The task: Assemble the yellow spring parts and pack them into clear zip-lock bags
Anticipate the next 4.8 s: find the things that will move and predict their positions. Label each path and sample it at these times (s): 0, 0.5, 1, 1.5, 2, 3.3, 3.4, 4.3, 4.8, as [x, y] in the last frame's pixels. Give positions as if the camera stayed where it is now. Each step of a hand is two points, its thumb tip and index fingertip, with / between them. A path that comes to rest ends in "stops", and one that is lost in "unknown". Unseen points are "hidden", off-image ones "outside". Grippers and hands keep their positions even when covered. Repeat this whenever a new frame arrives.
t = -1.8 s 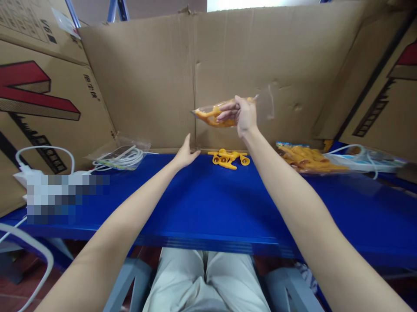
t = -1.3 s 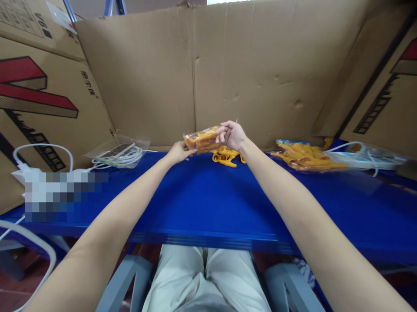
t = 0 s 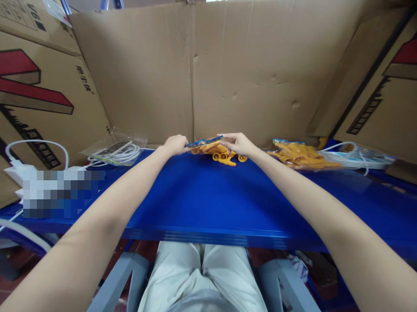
clear plastic bag with colorful header: [208, 146] [212, 143] [214, 137] [215, 125] [218, 111] [211, 139] [211, 140] [216, 142] [211, 154]
left hand: [190, 151]/[187, 152] [199, 142]/[196, 144] [198, 133]/[200, 134] [197, 118]/[199, 114] [195, 108]/[198, 98] [193, 132]/[197, 138] [192, 131]/[197, 139] [196, 135]/[199, 143] [189, 135]/[191, 141]
right hand: [220, 144]/[218, 143] [225, 129]/[227, 134] [228, 120]/[228, 125] [231, 99]/[227, 106] [247, 67]/[229, 85] [229, 132]/[228, 141] [229, 132]/[229, 140] [236, 135]/[238, 138] [226, 138]/[233, 144]

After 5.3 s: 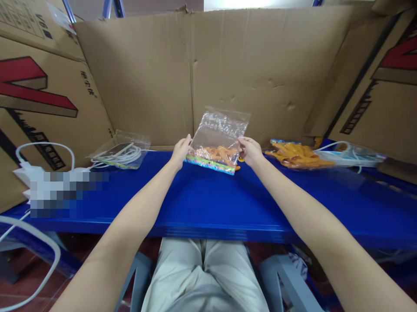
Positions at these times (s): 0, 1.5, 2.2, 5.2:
clear plastic bag with colorful header: [218, 140] [227, 138] [222, 139] [115, 153]
left hand: [190, 133]/[195, 140] [204, 145]/[196, 137] [202, 147]/[206, 139] [141, 163]/[145, 159]
right hand: [237, 137]/[241, 139] [240, 134]/[242, 136] [240, 137]/[242, 138] [215, 160]/[213, 159]

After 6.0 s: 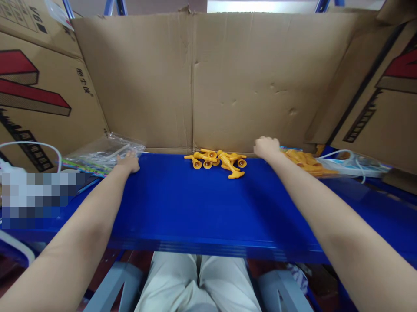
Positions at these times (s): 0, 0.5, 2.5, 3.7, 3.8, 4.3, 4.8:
clear plastic bag with colorful header: [305, 161] [297, 160] [223, 143] [211, 107] [210, 108] [224, 113] [212, 116]
left hand: [137, 164]/[140, 159] [134, 164]/[142, 160] [209, 134]/[210, 139] [163, 84]/[175, 95] [162, 93]/[176, 105] [195, 123]/[190, 132] [185, 108]/[192, 106]
right hand: [255, 147]/[257, 146] [286, 162]/[295, 153] [228, 148]/[222, 144] unknown

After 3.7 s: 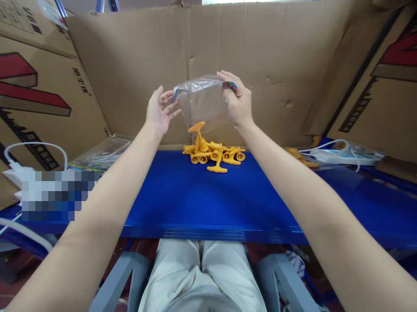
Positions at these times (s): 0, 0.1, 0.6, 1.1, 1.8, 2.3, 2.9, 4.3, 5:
clear plastic bag with colorful header: [206, 102] [203, 104] [216, 108] [205, 111] [214, 132] [215, 132] [228, 117] [227, 131] [192, 126]
left hand: [159, 82]/[172, 92] [159, 90]/[173, 102] [192, 119]/[188, 127] [182, 105]/[188, 102] [196, 134]/[193, 129] [191, 132]/[194, 143] [207, 148]/[207, 152] [197, 148]/[199, 128] [178, 120]/[185, 121]

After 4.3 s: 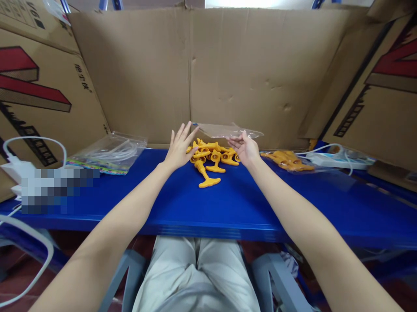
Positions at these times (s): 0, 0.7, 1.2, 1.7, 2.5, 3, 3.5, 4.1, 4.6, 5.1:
clear plastic bag with colorful header: [227, 132] [191, 124] [127, 144] [110, 148] [107, 147] [105, 148] [108, 149] [116, 151] stops
clear plastic bag with colorful header: [289, 161] [289, 161] [289, 161] [289, 161] [279, 157] [276, 156] [283, 158] [267, 145] [201, 136] [205, 135]
yellow plastic T-shaped part: [207, 179] [207, 179] [207, 179] [207, 174] [211, 170] stops
left hand: [197, 147]/[199, 128] [178, 119]/[185, 120] [122, 149]/[124, 148] [139, 158]/[136, 156] [134, 158]/[136, 160] [137, 159]/[137, 157] [142, 156]/[138, 152] [173, 148]/[178, 143] [206, 139]/[206, 136] unknown
right hand: [245, 125]/[242, 138] [235, 133]/[237, 143] [203, 167]/[201, 156] [202, 168]/[199, 160] [233, 139]/[237, 141] [270, 161]/[281, 149] [277, 161]/[281, 151] [263, 149]/[270, 141] [208, 141]/[205, 127] [217, 139]/[212, 125]

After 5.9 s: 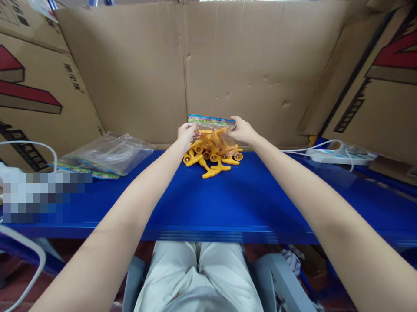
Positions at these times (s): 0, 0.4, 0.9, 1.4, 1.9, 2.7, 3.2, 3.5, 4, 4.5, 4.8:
clear plastic bag with colorful header: [211, 133] [212, 128] [208, 109] [210, 100] [212, 142] [215, 142] [217, 143] [213, 145] [208, 146] [207, 149] [205, 150]
left hand: [197, 122]/[195, 126] [196, 114]/[194, 112] [184, 83]/[185, 85] [168, 79]/[179, 91] [195, 141]/[192, 137] [195, 138]/[188, 126] [200, 139]/[197, 137] [198, 141]/[196, 146] [190, 135]/[190, 142] [187, 134]/[186, 142] [184, 133]/[185, 140]
right hand: [221, 133]/[227, 118] [218, 113]/[220, 113] [220, 80]/[218, 83] [251, 74]/[222, 82] [223, 141]/[220, 127] [233, 128]/[229, 137] [228, 134]/[234, 137] [223, 135]/[229, 141] [226, 133]/[230, 141] [227, 136]/[227, 138] [223, 136]/[224, 141]

